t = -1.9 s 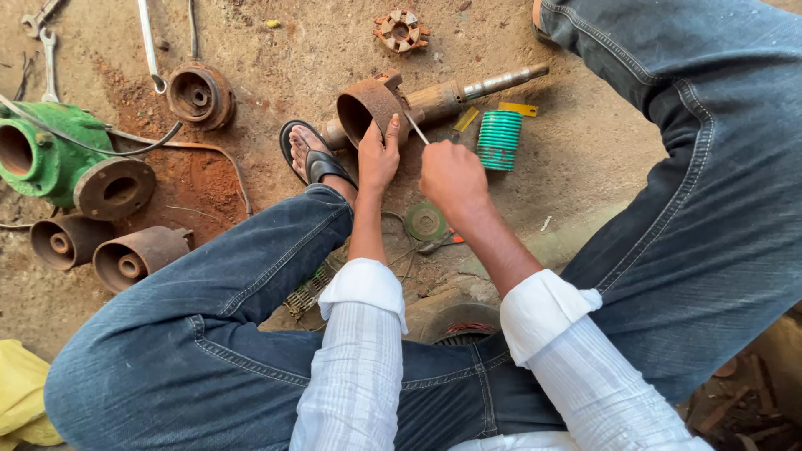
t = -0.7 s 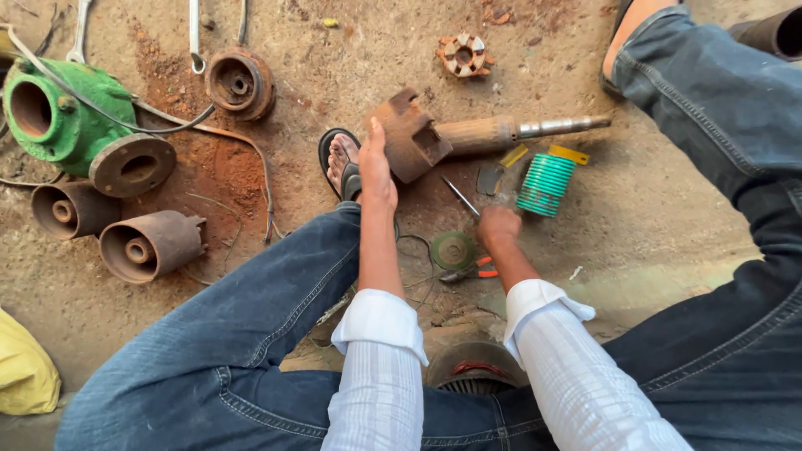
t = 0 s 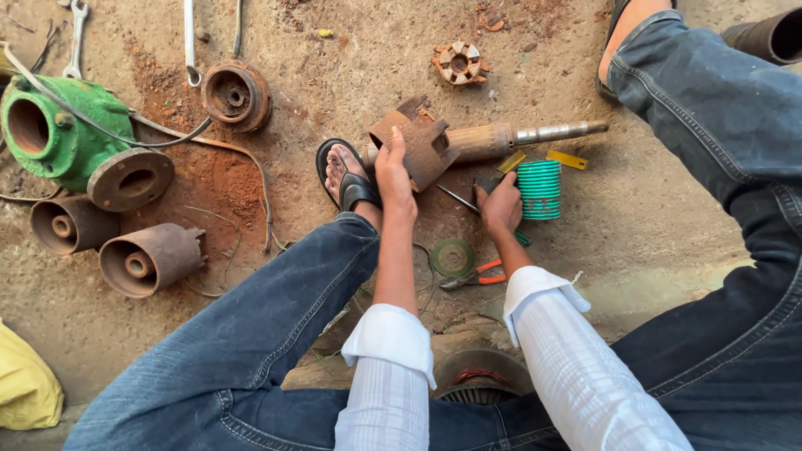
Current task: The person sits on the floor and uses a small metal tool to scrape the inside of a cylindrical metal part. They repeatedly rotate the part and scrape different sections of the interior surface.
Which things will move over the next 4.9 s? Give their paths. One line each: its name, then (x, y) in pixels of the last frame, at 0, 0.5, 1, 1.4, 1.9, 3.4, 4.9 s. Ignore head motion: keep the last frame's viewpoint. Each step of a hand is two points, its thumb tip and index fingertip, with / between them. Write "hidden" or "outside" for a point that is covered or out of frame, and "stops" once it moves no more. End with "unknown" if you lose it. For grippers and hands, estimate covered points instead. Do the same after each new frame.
rusty cylindrical metal housing: (415, 143) (424, 140) (422, 130) (436, 126) (420, 146) (435, 149) (427, 154)
small piece of sandpaper: (485, 187) (484, 185) (497, 174) (514, 132) (431, 163) hidden (432, 179)
left hand: (395, 133)/(405, 129) (441, 139)/(436, 158) (450, 145)/(439, 140) (428, 159)/(435, 149) (432, 172)/(423, 167) (425, 171)/(406, 168) (419, 147)/(399, 147)
right hand: (476, 188)/(505, 182) (479, 188)/(498, 168) (498, 171)/(508, 156) (517, 139)/(526, 129) (437, 151)/(422, 134) (458, 175)/(444, 148) (424, 164)/(415, 157)

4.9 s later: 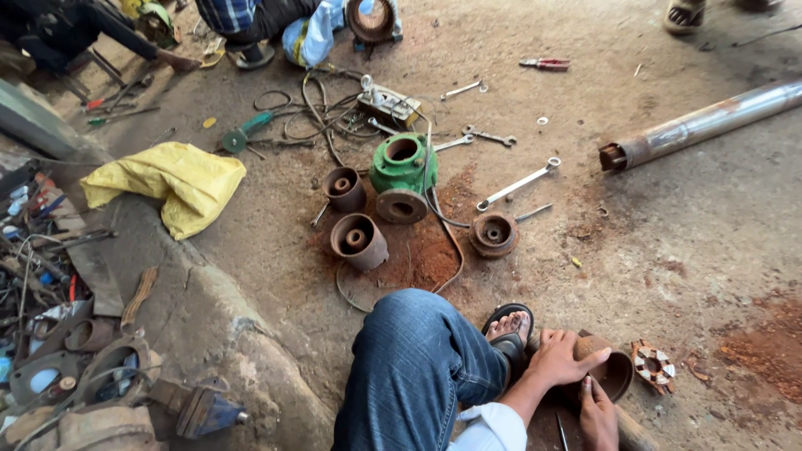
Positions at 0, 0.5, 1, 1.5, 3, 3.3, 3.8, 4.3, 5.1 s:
small piece of sandpaper: (585, 386) (575, 389) (572, 397) hidden hidden hidden hidden (569, 399) (559, 396)
left hand: (607, 358)/(576, 343) (605, 358)/(575, 336) (602, 359)/(573, 334) (602, 354)/(570, 331) (601, 352)/(574, 330) (602, 353)/(575, 336) (591, 356)/(563, 330) (583, 362)/(562, 340) (590, 365)/(567, 345)
right hand: (583, 372)/(577, 361) (570, 390)/(565, 387) (561, 402)/(575, 397) (563, 387)/(562, 384) (557, 400)/(569, 387) (561, 402)/(579, 386) (573, 407)/(574, 386) (574, 418)/(576, 397) (545, 397)/(555, 381)

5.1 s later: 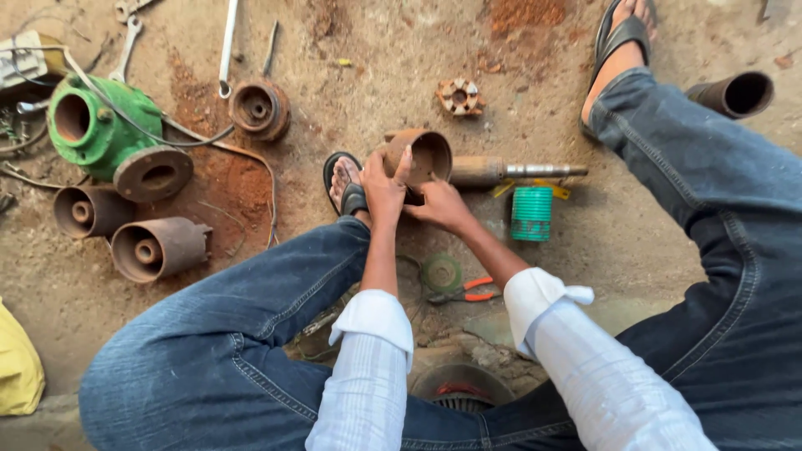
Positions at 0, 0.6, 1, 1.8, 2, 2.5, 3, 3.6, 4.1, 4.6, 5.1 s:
rusty cylindrical metal housing: (419, 159) (418, 160) (418, 157) (426, 148) (420, 146) (434, 139) (453, 138) (435, 151) (430, 163) (433, 147) (441, 145)
small piece of sandpaper: (415, 195) (417, 193) (418, 190) (436, 182) (433, 175) (454, 175) (474, 170) (463, 183) (454, 188) (462, 172) (461, 172)
left hand: (410, 153)/(387, 152) (413, 152)/(390, 154) (411, 150)/(389, 151) (417, 136)/(394, 137) (408, 137)/(392, 136) (416, 131)/(413, 133) (451, 141)/(437, 137) (417, 140)/(410, 152) (415, 150)/(413, 125) (427, 142)/(411, 123) (412, 148)/(413, 159)
right hand: (405, 209)/(406, 186) (404, 208)/(407, 186) (418, 219)/(419, 193) (439, 190)/(438, 177) (437, 187)/(431, 176) (462, 174)/(451, 168) (455, 170)/(460, 175) (440, 186)/(449, 176) (459, 198)/(446, 183) (460, 179)/(453, 172) (451, 170)/(465, 174)

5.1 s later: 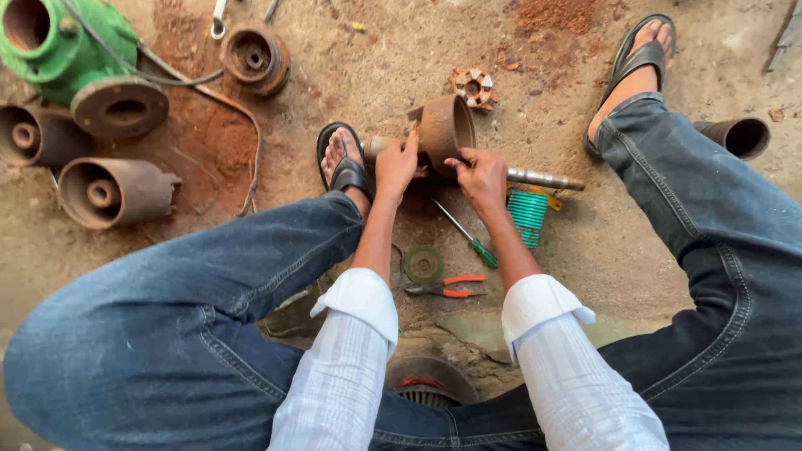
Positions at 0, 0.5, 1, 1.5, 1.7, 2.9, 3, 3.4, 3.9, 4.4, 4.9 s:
rusty cylindrical metal housing: (444, 133) (437, 141) (432, 148) (421, 146) (428, 146) (430, 134) (426, 145) (429, 138) (422, 145) (427, 150) (431, 146)
left hand: (414, 132)/(413, 143) (414, 138)/(402, 146) (407, 150)/(401, 148) (413, 149)/(401, 139) (414, 149)/(404, 138) (413, 147)/(404, 138) (414, 147)/(403, 139) (409, 152)/(401, 143) (413, 157)/(403, 148) (414, 154)/(404, 147) (411, 147)/(398, 144)
right hand: (451, 160)/(464, 166) (440, 170)/(462, 182) (452, 142)/(437, 130) (420, 138)/(424, 114) (426, 143)/(432, 120) (419, 170)/(421, 143) (416, 165)/(418, 134) (418, 172)/(420, 144) (418, 165)/(411, 139) (432, 148)/(428, 125) (435, 140)/(436, 120)

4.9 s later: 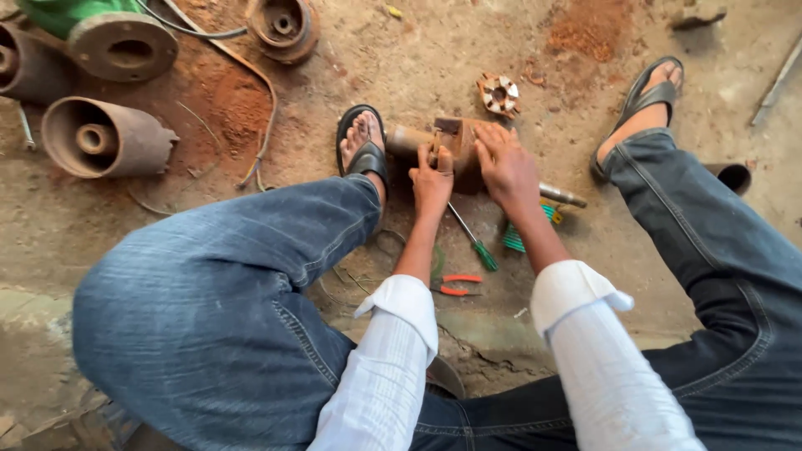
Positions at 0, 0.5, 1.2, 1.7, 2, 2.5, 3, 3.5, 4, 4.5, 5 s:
rusty cylindrical metal housing: (461, 150) (458, 150) (460, 148) (465, 139) (459, 142) (464, 127) (451, 142) (455, 150) (453, 142) (453, 136) (461, 134)
small piece of sandpaper: hidden hidden hidden hidden hidden hidden (479, 146) (487, 154) (481, 148) (468, 116) (467, 149)
left hand: (444, 149)/(426, 142) (451, 148)/(426, 140) (451, 145)/(423, 139) (452, 143)/(427, 141) (450, 145)/(429, 143) (452, 134)/(427, 140) (449, 157)/(424, 164) (451, 165)/(434, 174) (453, 157)/(433, 157) (457, 149)/(444, 134) (455, 147)/(445, 133)
right hand: (478, 147)/(480, 128) (472, 153)/(476, 128) (474, 140)/(475, 120) (467, 180)/(468, 151) (471, 155)/(478, 125) (470, 172)/(479, 143) (482, 160)/(488, 135) (486, 165)/(493, 143) (478, 149)/(489, 140) (469, 125)/(477, 100) (478, 167)/(480, 129)

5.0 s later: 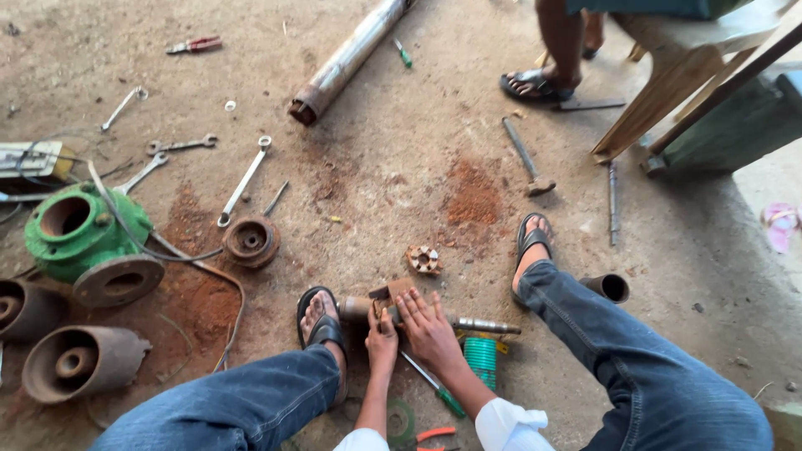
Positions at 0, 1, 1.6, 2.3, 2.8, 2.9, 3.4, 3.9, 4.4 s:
rusty cylindrical metal housing: (393, 302) (398, 303) (398, 310) (399, 305) (399, 298) (398, 299) (390, 310) (396, 324) (406, 317)
small piece of sandpaper: (395, 314) (399, 301) (398, 310) (402, 324) (403, 303) (405, 315) (406, 307) (401, 316) (414, 298)
left hand: (391, 314)/(381, 304) (391, 314)/(373, 304) (391, 320)/(372, 313) (394, 314)/(372, 309) (391, 308)/(372, 302) (391, 307)/(373, 303) (396, 323)/(377, 330) (382, 305)/(367, 299) (405, 302)/(402, 311)
right hand: (408, 326)/(401, 297) (403, 313)/(406, 290) (402, 319)/(408, 295) (408, 340)/(410, 309) (408, 317)/(411, 291) (414, 330)/(414, 301) (407, 316)/(414, 295) (423, 328)/(406, 300) (410, 317)/(423, 295)

